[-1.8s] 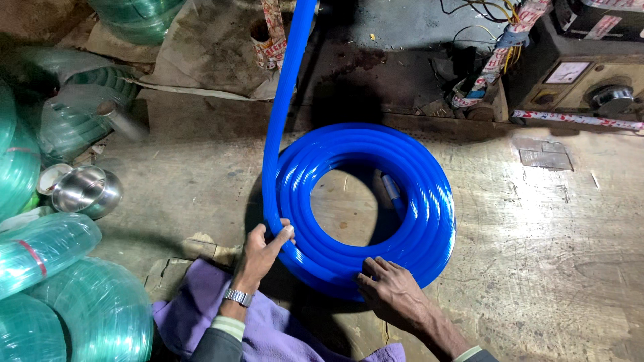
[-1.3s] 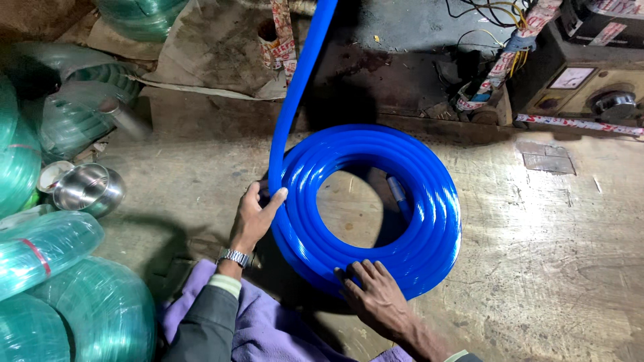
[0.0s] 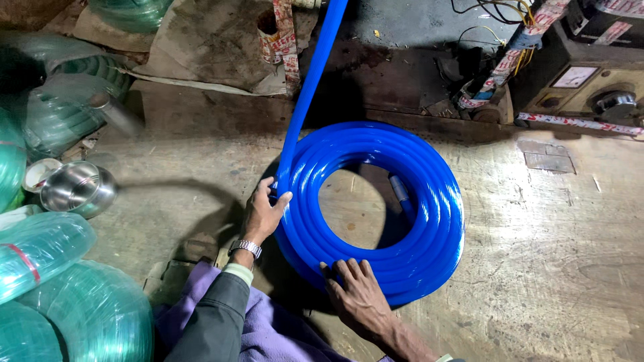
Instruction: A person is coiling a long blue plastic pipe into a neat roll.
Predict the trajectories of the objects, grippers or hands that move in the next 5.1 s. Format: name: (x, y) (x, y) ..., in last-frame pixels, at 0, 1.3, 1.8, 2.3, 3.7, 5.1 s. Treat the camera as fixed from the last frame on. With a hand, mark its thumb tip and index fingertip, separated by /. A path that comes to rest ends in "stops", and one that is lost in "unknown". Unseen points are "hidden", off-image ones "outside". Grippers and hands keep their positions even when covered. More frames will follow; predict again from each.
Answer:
left hand: (289, 194)/(272, 179) (281, 184)/(279, 171) (284, 180)/(287, 165) (284, 169)/(293, 155) (290, 164)/(298, 151) (296, 161)/(306, 150)
right hand: (331, 284)/(322, 264) (325, 280)/(317, 259) (325, 272)/(316, 259) (351, 126)/(353, 99) (432, 61)/(445, 54) (449, 103)/(461, 88)

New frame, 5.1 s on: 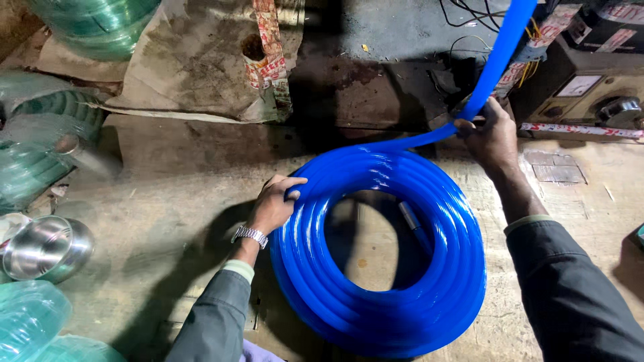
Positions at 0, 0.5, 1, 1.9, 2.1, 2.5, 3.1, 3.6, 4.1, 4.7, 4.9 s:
blue plastic pipe coil: (378, 168) (380, 167) (378, 169) (380, 169) (381, 170) (384, 171) (383, 169) (384, 171) (402, 176) (362, 187) (356, 191)
left hand: (296, 194)/(306, 181) (289, 213)/(296, 195) (288, 234)/(287, 216) (282, 240)/(285, 224) (280, 238)/(284, 222) (282, 214)/(289, 198) (290, 194)/(300, 183) (315, 169)/(323, 160) (511, 96)/(468, 42) (577, 147)/(543, 100) (547, 166)/(522, 112)
right hand: (457, 123)/(469, 107) (454, 138)/(466, 122) (460, 151)/(468, 143) (469, 160)/(475, 154) (493, 146)/(502, 138) (514, 152)/(526, 133) (515, 192)/(533, 181) (494, 226)/(521, 215) (465, 242)/(481, 227) (481, 244)/(491, 217) (486, 245)/(493, 219)

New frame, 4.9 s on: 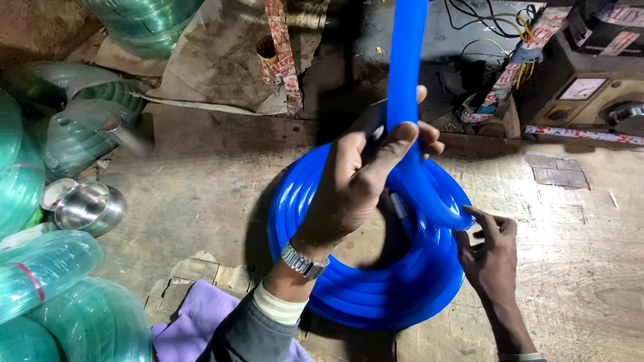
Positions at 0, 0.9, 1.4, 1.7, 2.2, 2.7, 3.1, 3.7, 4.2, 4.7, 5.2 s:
blue plastic pipe coil: (324, 166) (366, 161) (367, 162) (367, 163) (368, 163) (370, 160) (372, 161) (370, 161) (386, 157) (372, 163) (374, 163)
left hand: (412, 126)/(424, 92) (514, 236)/(501, 243) (511, 255)/(483, 281) (496, 263)/(479, 280) (470, 268)/(457, 295) (445, 269)/(440, 297) (435, 272)/(438, 290) (423, 295)/(422, 296) (385, 185)/(376, 154) (342, 203)/(379, 206) (328, 220)/(361, 228)
right hand: (456, 232)/(464, 208) (495, 242)/(490, 235) (499, 227)/(500, 211) (483, 227)/(478, 220) (473, 235)/(476, 227) (467, 238)/(475, 226) (467, 240)/(475, 223) (461, 263)/(478, 245) (454, 274)/(479, 253) (457, 276)/(477, 252) (453, 284)/(475, 251)

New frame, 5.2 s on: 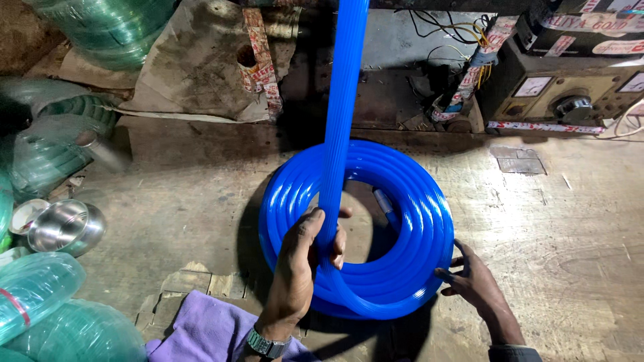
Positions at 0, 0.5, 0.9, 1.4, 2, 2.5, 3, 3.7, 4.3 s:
left hand: (320, 213)/(351, 219) (329, 226)/(348, 248) (322, 224)/(314, 247) (315, 234)/(307, 265) (305, 237)/(300, 266) (294, 236)/(291, 273) (290, 237)/(291, 272) (277, 236)/(275, 246) (274, 238)/(263, 243)
right hand: (434, 268)/(451, 237) (436, 263)/(453, 238) (414, 290)/(414, 285) (386, 316)/(387, 318) (392, 314)/(400, 312) (379, 304)/(386, 301) (362, 319)/(355, 311) (345, 312)/(330, 307) (336, 307)/(324, 297)

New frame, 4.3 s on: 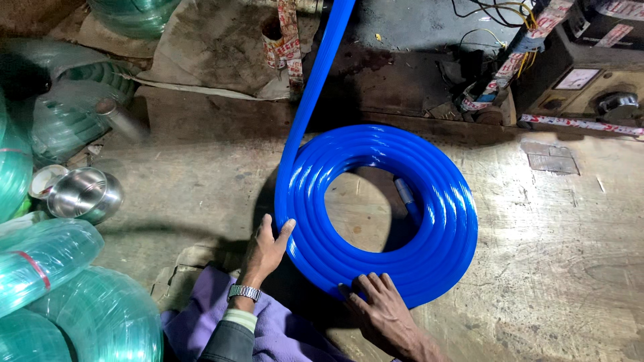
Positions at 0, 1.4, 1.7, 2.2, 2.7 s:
left hand: (292, 222)/(279, 226) (285, 187)/(274, 180) (284, 188)/(275, 184) (283, 183)/(274, 181) (285, 175)/(277, 169)
right hand: (353, 297)/(341, 285) (317, 284)/(311, 263) (318, 284)/(311, 265) (316, 280)/(312, 265) (379, 139)/(367, 119)

